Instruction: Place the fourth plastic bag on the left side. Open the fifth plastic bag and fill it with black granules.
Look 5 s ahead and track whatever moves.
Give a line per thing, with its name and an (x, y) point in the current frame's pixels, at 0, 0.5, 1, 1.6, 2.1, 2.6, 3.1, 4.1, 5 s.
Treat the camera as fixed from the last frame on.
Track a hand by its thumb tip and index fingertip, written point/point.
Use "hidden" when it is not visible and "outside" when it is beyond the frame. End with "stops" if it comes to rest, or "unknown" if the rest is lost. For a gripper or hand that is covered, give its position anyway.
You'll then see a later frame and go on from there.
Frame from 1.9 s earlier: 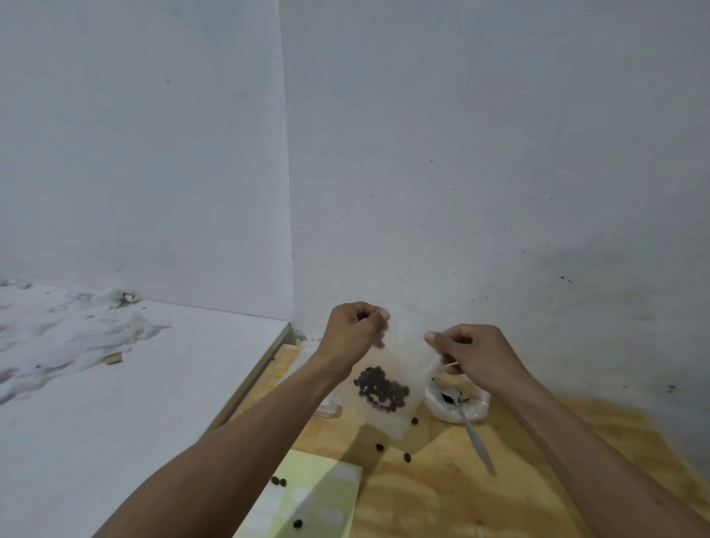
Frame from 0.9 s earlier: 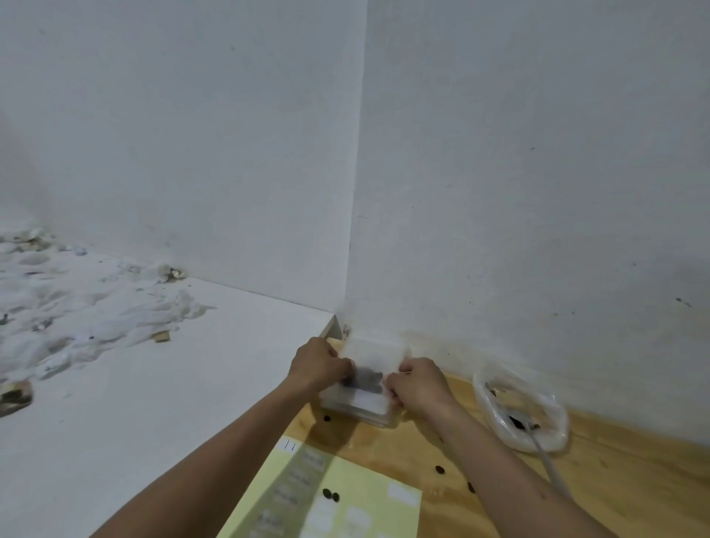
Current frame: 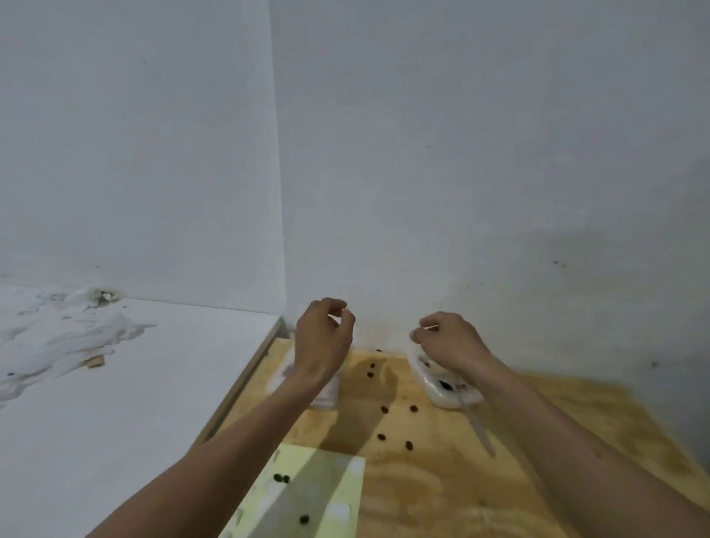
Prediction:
clear plastic zip bag: hidden outside outside (558, 312) (473, 328) (442, 324) (454, 319) (450, 330) (414, 368)
metal spoon: (470, 417) (470, 417) (470, 417) (470, 417) (470, 417) (470, 417) (470, 417) (470, 417) (474, 365)
left hand: (346, 308)/(346, 302) (659, 496)/(608, 445) outside/(590, 450) (524, 299)/(521, 304) (480, 300)/(470, 299) (417, 292)/(426, 305) (466, 348)/(446, 268) (458, 358)/(434, 306) (442, 338)/(420, 349)
right hand: (414, 329)/(421, 321) (708, 486)/outside (695, 530)/outside (583, 284)/(559, 313) (464, 271)/(467, 303) (455, 304)/(466, 315) (467, 308)/(446, 296) (440, 318)/(442, 337) (480, 373)/(469, 361)

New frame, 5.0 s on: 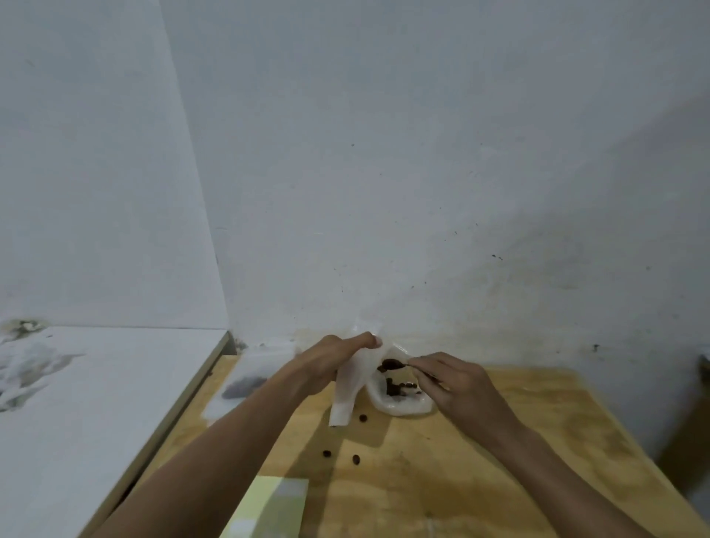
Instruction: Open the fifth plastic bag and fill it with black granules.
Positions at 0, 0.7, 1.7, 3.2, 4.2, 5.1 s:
clear plastic zip bag: (354, 377) (356, 370) (350, 368) (342, 403) (354, 395) (329, 410)
metal spoon: (415, 367) hidden (417, 350) (435, 383) (438, 379) (447, 343)
left hand: (381, 343)/(365, 355) (379, 334)/(364, 359) (376, 329)/(361, 359) (380, 368)/(355, 380) (389, 361)/(366, 372) (376, 382)/(355, 343)
right hand: (420, 376)/(408, 364) (421, 365)/(405, 362) (430, 353)/(420, 346) (457, 380)/(447, 387) (455, 376)/(452, 378) (463, 341)/(463, 344)

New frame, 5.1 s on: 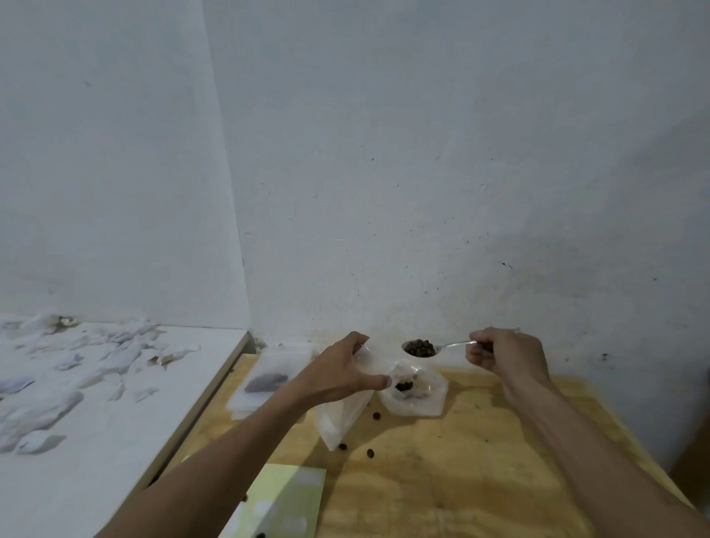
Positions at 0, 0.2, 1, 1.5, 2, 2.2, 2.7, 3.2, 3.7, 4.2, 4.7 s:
clear plastic zip bag: (346, 404) (351, 404) (365, 394) (375, 385) (365, 387) (359, 387) (346, 401) (348, 402) (377, 382) (385, 382) (355, 392)
metal spoon: (458, 344) (446, 328) (444, 369) (452, 385) (449, 388) (455, 384) (458, 347) (438, 325) (445, 377) (446, 391) (446, 385)
left hand: (391, 379)/(371, 342) (398, 380)/(377, 337) (407, 369)/(381, 371) (412, 352)/(389, 367) (399, 360)/(381, 373) (392, 360)/(373, 372) (393, 387)/(375, 361) (392, 373)/(379, 362) (410, 354)/(395, 358) (418, 354)/(408, 355) (386, 364)/(384, 367)
right hand: (474, 342)/(474, 345) (461, 319)/(458, 326) (454, 361)/(452, 381) (468, 377)/(462, 390) (465, 393)/(462, 394) (469, 387)/(465, 389) (473, 344)/(473, 349) (459, 309)/(448, 325) (459, 360)/(463, 378) (460, 385)/(448, 393) (459, 384)/(454, 387)

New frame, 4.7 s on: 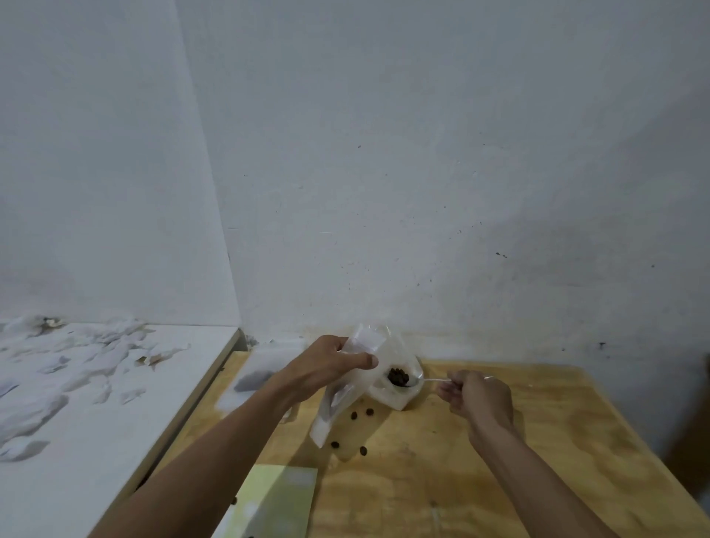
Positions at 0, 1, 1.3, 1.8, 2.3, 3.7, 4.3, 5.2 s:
clear plastic zip bag: (345, 389) (341, 392) (352, 383) (373, 358) (441, 388) (384, 389) (360, 373) (350, 352)
metal spoon: (438, 379) (446, 321) (416, 305) (489, 341) (523, 439) (511, 446) stops
left hand: (376, 360)/(375, 362) (380, 362)/(362, 361) (389, 353)/(374, 345) (402, 320)/(386, 321) (476, 352)/(451, 344) (381, 319)/(384, 328) (354, 308)/(357, 315) (323, 290)/(328, 295)
right hand: (452, 378)/(447, 381) (464, 318)/(464, 322) (429, 288)/(419, 299) (486, 339)/(478, 326) (545, 488)/(522, 459) (401, 328)/(403, 332) (384, 321)/(384, 332) (369, 324)/(366, 329)

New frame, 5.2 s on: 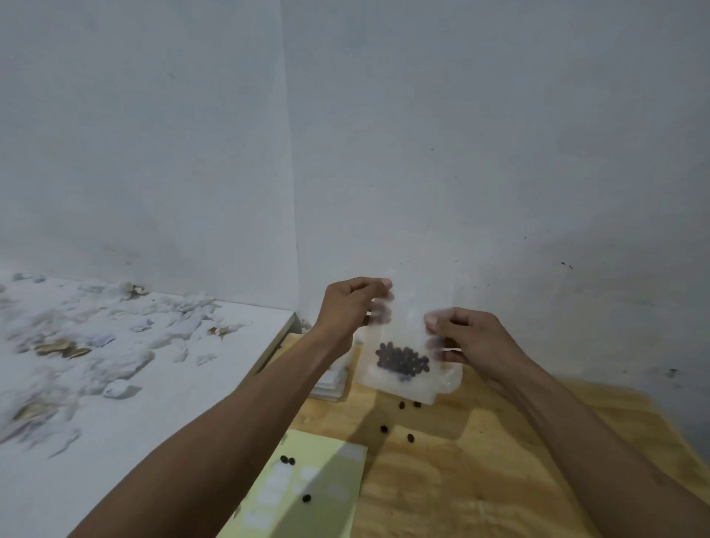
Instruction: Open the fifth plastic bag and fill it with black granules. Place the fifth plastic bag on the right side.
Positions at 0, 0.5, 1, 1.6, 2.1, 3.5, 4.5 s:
clear plastic zip bag: (407, 344) (275, 364) (219, 391) (328, 364) (408, 351) (646, 411) (640, 429)
small white label sticker: hidden hidden (260, 441) (322, 330) (411, 313) (636, 376) (631, 414)
left hand: (387, 283)/(389, 288) (262, 303)/(263, 307) (207, 333)/(209, 336) (309, 310)/(319, 316) (403, 299)/(409, 317) (538, 426)/(523, 393) (542, 446)/(519, 405)
right hand: (429, 320)/(424, 323) (321, 393)/(329, 409) (274, 437)/(279, 450) (333, 326)/(350, 338) (410, 308)/(426, 325) (669, 403)/(672, 394) (616, 435)/(614, 409)

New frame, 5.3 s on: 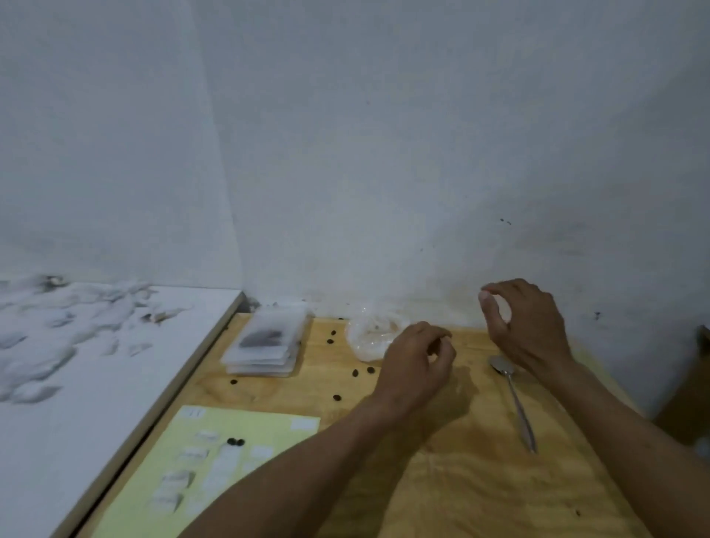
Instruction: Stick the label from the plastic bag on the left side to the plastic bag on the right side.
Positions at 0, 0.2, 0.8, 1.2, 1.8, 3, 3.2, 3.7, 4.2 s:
clear plastic bag with black granules: (266, 334) (266, 334) (265, 332) (223, 310) (162, 349) (173, 366) (177, 367) (178, 363) (185, 362)
left hand: (446, 337)/(449, 336) (346, 292)/(349, 287) (241, 334)/(234, 331) (197, 283)/(196, 293) (125, 331)/(126, 323) (141, 342)/(142, 335) (146, 343)/(147, 337) (146, 339)/(147, 332) (153, 338)/(155, 332)
right hand: (488, 295)/(485, 296) (401, 274)/(398, 284) (290, 339)/(294, 347) (261, 310)/(258, 317) (217, 443)/(225, 437) (217, 436)/(218, 439) (221, 436)/(217, 436) (214, 441)/(214, 438) (213, 429)/(213, 443)

